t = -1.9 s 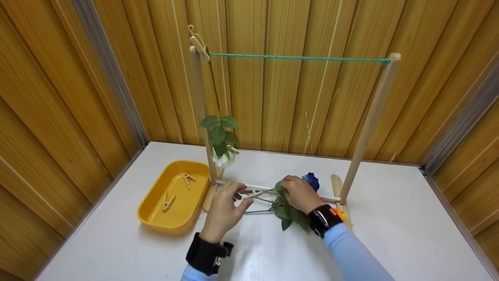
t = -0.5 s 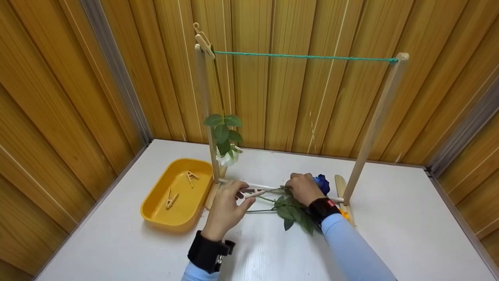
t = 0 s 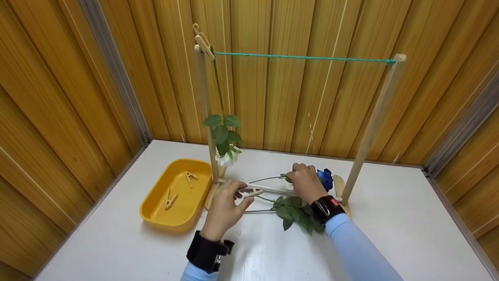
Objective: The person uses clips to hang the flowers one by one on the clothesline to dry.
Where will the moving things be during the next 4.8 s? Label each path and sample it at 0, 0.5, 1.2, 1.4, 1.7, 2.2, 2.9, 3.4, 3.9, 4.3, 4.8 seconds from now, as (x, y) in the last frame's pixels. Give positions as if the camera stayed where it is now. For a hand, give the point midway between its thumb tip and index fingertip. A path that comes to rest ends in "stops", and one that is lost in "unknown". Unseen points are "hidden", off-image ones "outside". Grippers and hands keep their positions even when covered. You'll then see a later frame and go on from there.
blue rose: (289, 177) (291, 186) (298, 214) (296, 221) (294, 228) (289, 232) (287, 234) (287, 234) (289, 227) (293, 213) (289, 213)
left hand: (254, 196) (254, 196) (255, 196) (255, 196) (254, 197) (253, 196) (254, 196) (254, 197) (253, 195) (253, 188) (250, 186)
right hand: (294, 182) (295, 190) (302, 220) (301, 225) (298, 232) (296, 237) (291, 240) (283, 238) (286, 227) (291, 211) (287, 201)

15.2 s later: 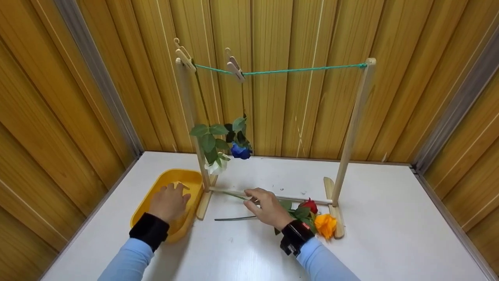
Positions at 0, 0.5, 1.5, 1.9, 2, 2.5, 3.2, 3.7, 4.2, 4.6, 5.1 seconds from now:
cream-yellow clothespin: hidden hidden hidden hidden hidden hidden (216, 195) (237, 204) (253, 209) (258, 209) (259, 208)
right hand: (247, 200) (239, 198) (221, 204) (226, 204) (227, 204) (234, 202) (244, 198) (254, 202) (258, 209) (259, 211) (262, 212)

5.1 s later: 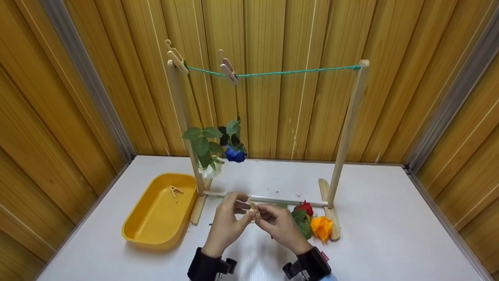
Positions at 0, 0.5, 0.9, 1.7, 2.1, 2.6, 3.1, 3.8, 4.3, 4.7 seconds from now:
cream-yellow clothespin: (255, 212) (255, 215) (255, 215) (248, 203) stops
orange rose: (294, 218) (294, 218) (294, 218) (294, 218) (294, 218) (281, 214) (282, 211) (282, 200) (288, 205) (290, 227)
left hand: (257, 208) (259, 218) (258, 218) (248, 205) stops
right hand: (258, 216) (259, 219) (260, 217) (277, 209) (281, 213) (287, 216) (288, 212) (291, 201) (297, 208) (297, 229)

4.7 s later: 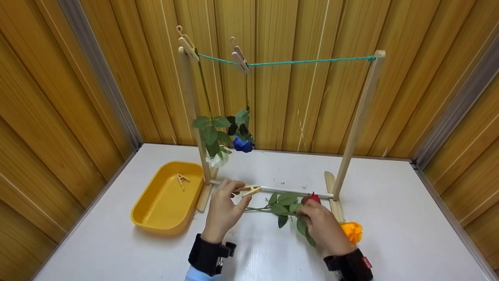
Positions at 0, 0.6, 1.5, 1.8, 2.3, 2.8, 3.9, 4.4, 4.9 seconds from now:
cream-yellow clothespin: (252, 190) (252, 191) (252, 191) (253, 191) (253, 191) (253, 191) (250, 186) (244, 183) (248, 182)
orange rose: (301, 216) (299, 228) (298, 233) (298, 234) (297, 236) (298, 236) (303, 227) (307, 216) (314, 206)
left hand: (252, 194) (252, 194) (253, 194) (254, 194) (253, 194) (254, 195) (250, 191) (245, 186) (249, 186)
right hand: (303, 219) (304, 233) (302, 235) (293, 234) (279, 235) (281, 236) (280, 221) (289, 204) (297, 187)

